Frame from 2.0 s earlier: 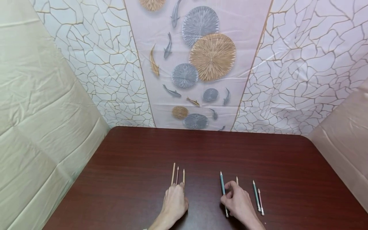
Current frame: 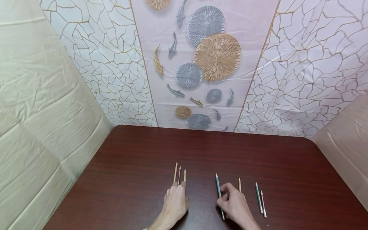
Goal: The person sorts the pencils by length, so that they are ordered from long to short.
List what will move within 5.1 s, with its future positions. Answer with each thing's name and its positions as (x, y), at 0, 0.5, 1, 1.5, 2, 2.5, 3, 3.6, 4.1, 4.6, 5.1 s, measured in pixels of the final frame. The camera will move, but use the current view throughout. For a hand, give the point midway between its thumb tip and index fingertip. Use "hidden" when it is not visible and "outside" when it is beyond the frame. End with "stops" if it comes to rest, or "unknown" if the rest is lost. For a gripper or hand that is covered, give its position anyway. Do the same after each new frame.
long green pencil: (220, 195) (219, 196) (218, 196) (212, 195) (204, 193) (199, 195) (193, 196) (186, 195) (184, 194) (177, 194) (178, 195)
left hand: (189, 192) (190, 195) (190, 194) (189, 185) (184, 182) stops
right hand: (223, 194) (223, 194) (222, 194) (218, 192) (213, 192) (208, 192) (202, 192) (198, 191) (196, 191) (194, 189) (192, 190)

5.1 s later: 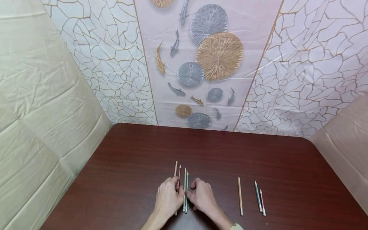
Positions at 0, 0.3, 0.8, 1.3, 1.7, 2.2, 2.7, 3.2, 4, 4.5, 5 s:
long green pencil: (187, 192) (188, 193) (203, 191) stops
medium yellow pencil: (240, 195) (240, 195) (240, 195) (240, 195) (240, 195) (240, 195) (240, 195) (240, 195) (240, 195) (240, 195) (249, 195)
short green pencil: (258, 195) (258, 195) (258, 195) (258, 195) (258, 195) (258, 195) (258, 195) (258, 195) (258, 195) (266, 194) (266, 195)
left hand: (185, 182) (185, 182) (185, 183) (190, 182) (199, 183) (213, 187) (223, 188) (234, 192) (243, 193) (245, 193) (246, 192)
right hand: (192, 188) (193, 188) (196, 188) (204, 187) (210, 186) (221, 187) (231, 187) (243, 187) (260, 191) (262, 192) (263, 191)

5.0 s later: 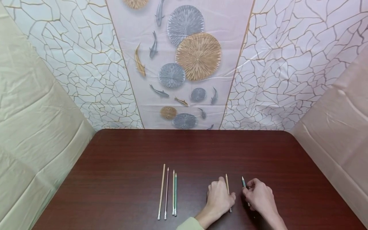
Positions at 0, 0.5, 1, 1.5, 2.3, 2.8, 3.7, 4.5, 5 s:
medium yellow pencil: (228, 192) (229, 192) (229, 192) (227, 193) (220, 194) (206, 193) (185, 193) (181, 195) (180, 194)
short green pencil: (246, 190) (245, 192) (243, 191) (243, 191) (236, 193) (223, 194) (208, 196) (206, 197) (205, 199)
left hand: (232, 189) (233, 187) (232, 187) (230, 192) (223, 188) (209, 186) (190, 186) (186, 190) (184, 193)
right hand: (248, 186) (247, 186) (245, 187) (245, 189) (237, 187) (227, 189) (216, 190) (213, 191) (213, 191)

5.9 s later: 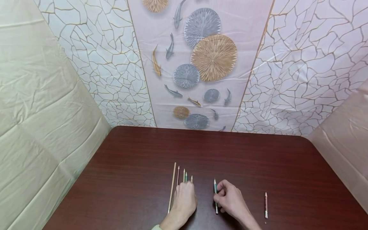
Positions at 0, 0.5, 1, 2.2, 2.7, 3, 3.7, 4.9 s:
short green pencil: (216, 195) (212, 197) (209, 196) (201, 196) (199, 196) (197, 195) stops
left hand: (195, 192) (195, 192) (195, 189) (189, 178) (185, 175) (185, 175) (186, 177) (187, 177)
right hand: (220, 193) (217, 194) (214, 193) (205, 193) (204, 192) (203, 192) stops

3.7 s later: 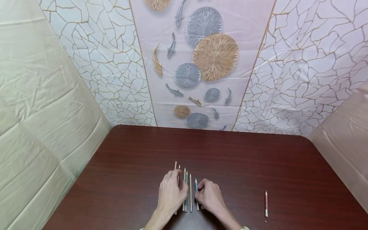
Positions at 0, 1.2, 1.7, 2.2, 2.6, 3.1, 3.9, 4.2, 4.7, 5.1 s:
short red and white pencil: (266, 204) (266, 204) (266, 204) (266, 204) (266, 204) (266, 203) (260, 202) (256, 200) (243, 199) (234, 198)
right hand: (202, 190) (202, 190) (221, 185) (257, 182) (265, 186) (266, 195) (262, 197) (258, 195) (246, 193) (237, 193)

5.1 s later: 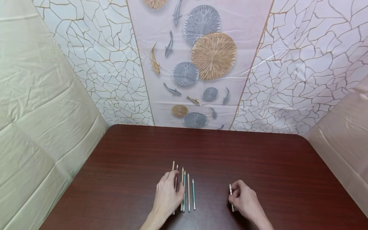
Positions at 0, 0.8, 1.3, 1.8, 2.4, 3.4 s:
short red and white pencil: (232, 197) (216, 198) (208, 197) (203, 196) (200, 196) hidden
right hand: (235, 192) (219, 192) (212, 191) (206, 190) (203, 190) unknown

